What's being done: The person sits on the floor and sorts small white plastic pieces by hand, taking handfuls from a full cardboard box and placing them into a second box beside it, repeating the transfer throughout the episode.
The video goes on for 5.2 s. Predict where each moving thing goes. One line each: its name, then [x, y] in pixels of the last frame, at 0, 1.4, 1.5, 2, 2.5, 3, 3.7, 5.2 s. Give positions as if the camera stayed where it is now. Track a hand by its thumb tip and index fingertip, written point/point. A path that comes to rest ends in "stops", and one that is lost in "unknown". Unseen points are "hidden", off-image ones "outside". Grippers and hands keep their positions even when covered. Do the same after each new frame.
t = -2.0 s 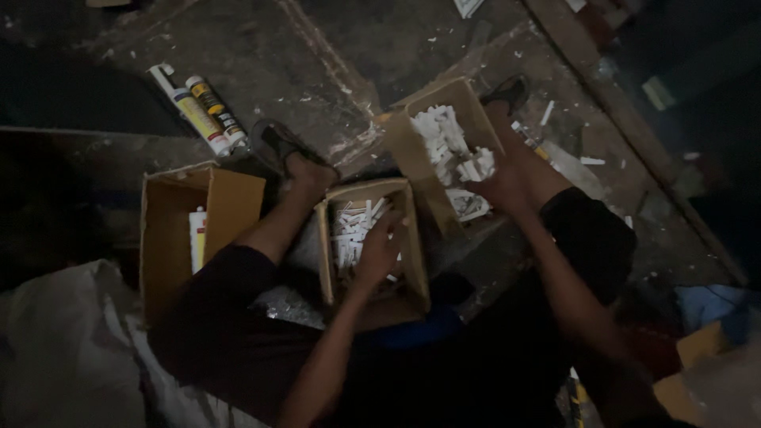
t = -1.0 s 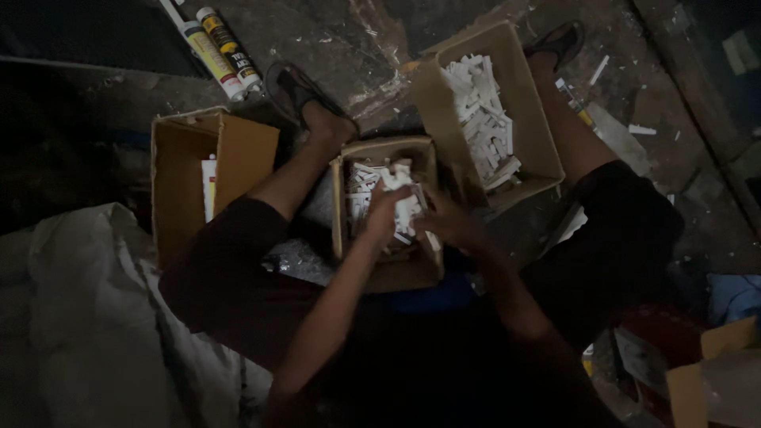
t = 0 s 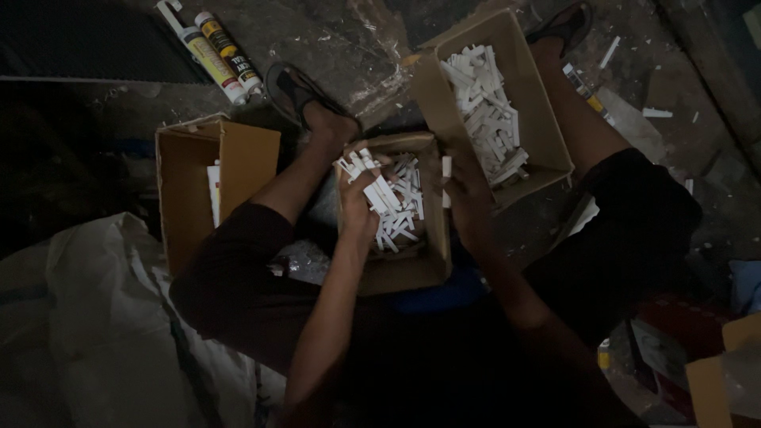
handful of white plastic pieces: [372, 183] [388, 189] [389, 189] [386, 186] [399, 191] [365, 180] [402, 193] [375, 183]
left hand: [376, 170]/[366, 141] [392, 183]/[386, 149] [392, 183]/[386, 149] [391, 182]/[385, 148] [399, 182]/[399, 158] [365, 173]/[364, 151] [404, 198]/[414, 155] [382, 170]/[381, 154]
right hand: [442, 176]/[441, 150] [448, 175]/[429, 181] [443, 177]/[427, 181] [423, 191]/[433, 164] [414, 210]/[416, 181] [419, 197]/[430, 172] [415, 198]/[417, 185] [414, 199]/[424, 183]

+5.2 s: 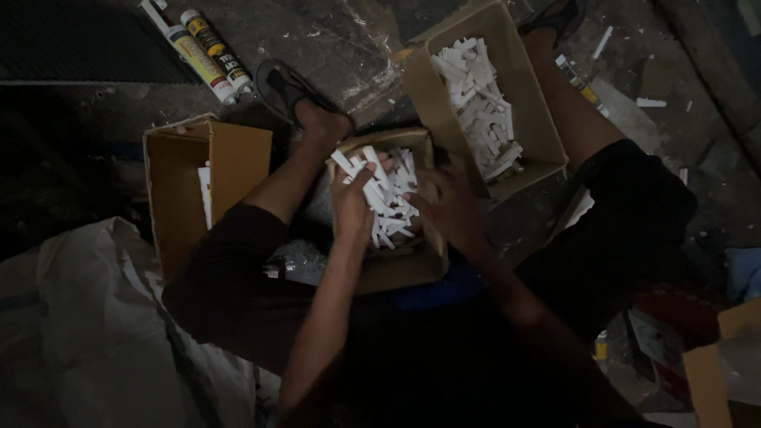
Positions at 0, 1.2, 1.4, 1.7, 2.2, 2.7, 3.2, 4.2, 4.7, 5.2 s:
handful of white plastic pieces: [369, 181] [392, 192] [395, 195] hidden hidden hidden hidden hidden hidden hidden
handful of white plastic pieces: hidden hidden hidden hidden hidden [474, 94] [483, 99] [428, 197] [441, 208] [439, 210]
slotted white plastic piece: hidden [369, 171] [335, 167] [349, 173] [365, 182] [380, 183] [383, 185] hidden hidden hidden
left hand: [375, 168]/[374, 152] [359, 163]/[379, 153] [330, 157]/[337, 146] [356, 163]/[348, 141] [374, 172]/[377, 154] [391, 174]/[398, 160] [391, 175]/[398, 163] [375, 169]/[401, 154] [380, 169]/[394, 167] [373, 163]/[383, 153]
right hand: [409, 196]/[419, 179] [399, 213]/[405, 197] [399, 207]/[407, 188] [488, 135]/[488, 119] [424, 58]/[439, 22] [440, 109]/[451, 67] [478, 105]/[490, 76] [420, 201]/[420, 188] [427, 212]/[428, 201] [424, 211]/[431, 193]

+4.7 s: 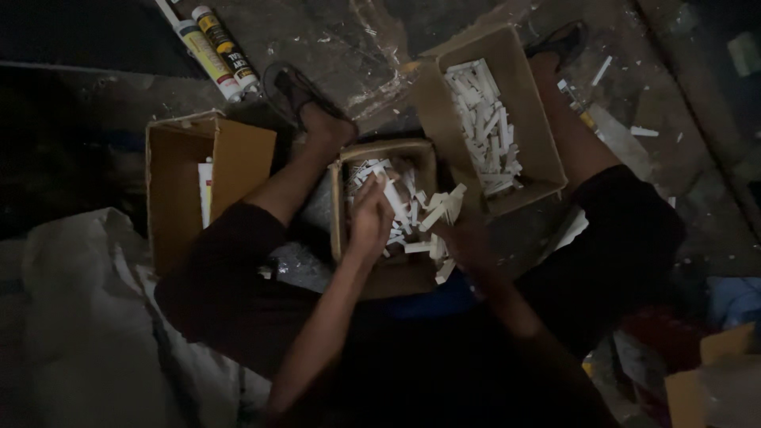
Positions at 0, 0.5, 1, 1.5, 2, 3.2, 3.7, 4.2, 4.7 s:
handful of white plastic pieces: [440, 220] [438, 221] [436, 222] [436, 222] [435, 223] [425, 225] [425, 225] [431, 224] [442, 230]
left hand: [383, 177]/[397, 176] [375, 170]/[387, 162] [384, 173]/[390, 167] [383, 174]/[391, 164] [381, 176]/[391, 163] [398, 181]/[401, 170] [422, 214]/[427, 188] [409, 199]/[411, 174] [414, 197]/[418, 191]
right hand: [426, 222]/[426, 212] [423, 222]/[430, 204] [420, 222]/[421, 210] [415, 223]/[419, 214] [415, 224]/[417, 216] [415, 223]/[410, 212] [413, 232]/[409, 212] [414, 219]/[411, 212] [430, 212]/[421, 206]

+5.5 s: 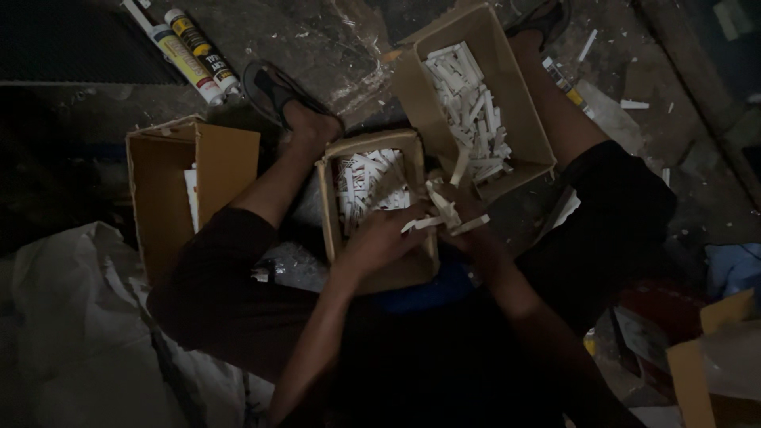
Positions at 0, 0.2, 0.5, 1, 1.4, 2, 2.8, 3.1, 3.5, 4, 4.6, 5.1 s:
handful of white plastic pieces: [445, 209] [448, 207] [444, 206] [430, 250] [437, 232] [440, 200] [442, 202] [411, 223] [412, 202] [405, 194] [391, 189] hidden
left hand: [422, 232]/[427, 208] [399, 232]/[395, 225] [395, 201]/[370, 172] [402, 185]/[409, 194] [384, 177]/[376, 164] [384, 181]/[419, 195] [416, 187]/[405, 174] [410, 189]/[413, 183] [404, 182]/[410, 185] [409, 187]/[415, 199] [405, 190]/[405, 184] [394, 189]/[351, 160]
right hand: [447, 189]/[434, 184] [438, 187]/[430, 187] [430, 185]/[429, 181] [395, 236]/[390, 230] [438, 221]/[409, 211] [436, 173]/[439, 164] [442, 173]/[447, 150] [405, 197]/[403, 182] [415, 200]/[414, 169] [422, 184]/[432, 159] [425, 186]/[422, 179] [471, 133]/[477, 122]

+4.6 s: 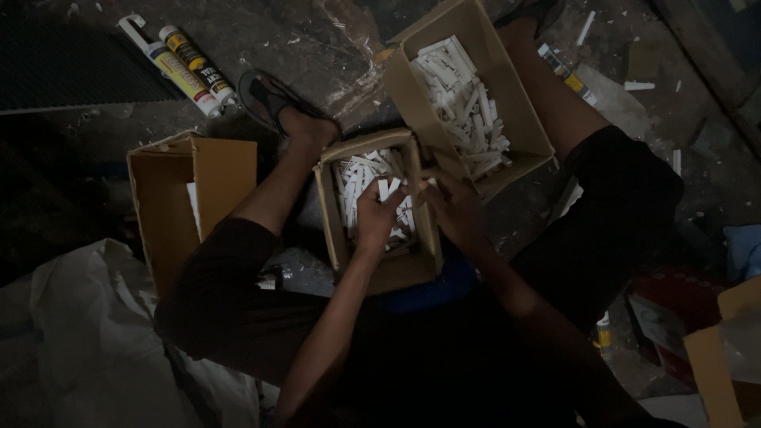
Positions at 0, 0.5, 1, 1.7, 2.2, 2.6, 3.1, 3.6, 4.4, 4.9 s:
handful of white plastic pieces: hidden hidden hidden hidden [475, 119] [506, 110] [431, 186] [431, 196] [400, 182] [365, 175]
left hand: [404, 190]/[404, 183] [393, 189]/[349, 162] [413, 195]/[395, 177] [420, 205]/[406, 177] [418, 195]/[408, 171] [424, 185]/[417, 167] [414, 188]/[421, 183] [414, 190]/[428, 184] [390, 178]/[410, 178] [349, 167]/[370, 163]
right hand: [423, 185]/[420, 178] [466, 128]/[472, 117] [424, 105]/[447, 60] [461, 160]/[448, 107] [456, 149]/[457, 103] [478, 130]/[500, 76] [416, 205]/[431, 170] [419, 212]/[425, 187] [440, 183]/[440, 171] [441, 181]/[439, 159]

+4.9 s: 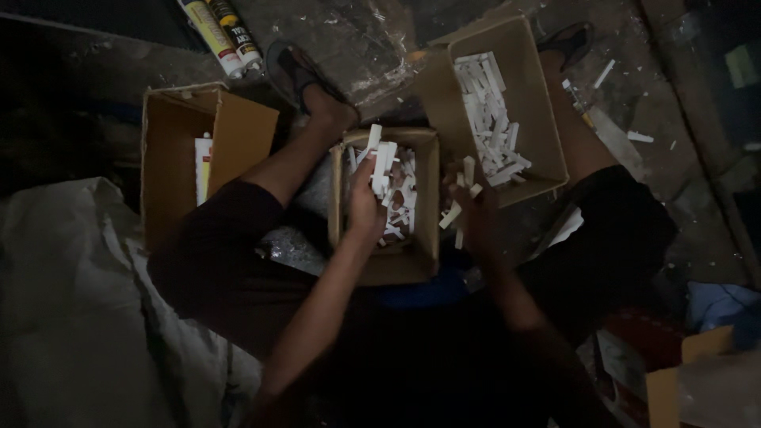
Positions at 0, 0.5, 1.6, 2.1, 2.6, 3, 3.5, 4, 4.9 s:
handful of white plastic pieces: [383, 164] [383, 164] [368, 159] [368, 159] [368, 160] [368, 159] [408, 179] [424, 186] [377, 167]
left hand: [370, 153]/[389, 153] [371, 153]/[391, 152] [355, 148]/[375, 150] [356, 149]/[376, 149] [354, 149]/[375, 147] [356, 148]/[377, 149] [398, 170]/[414, 170] [414, 177]/[427, 180] [372, 152]/[391, 160]
right hand: [452, 186]/[454, 165] [459, 190]/[434, 191] [432, 202]/[432, 179] [444, 191]/[434, 177] [439, 190]/[429, 192] [462, 183]/[446, 181] [418, 210]/[434, 172] [426, 197]/[437, 181] [443, 205]/[463, 187]

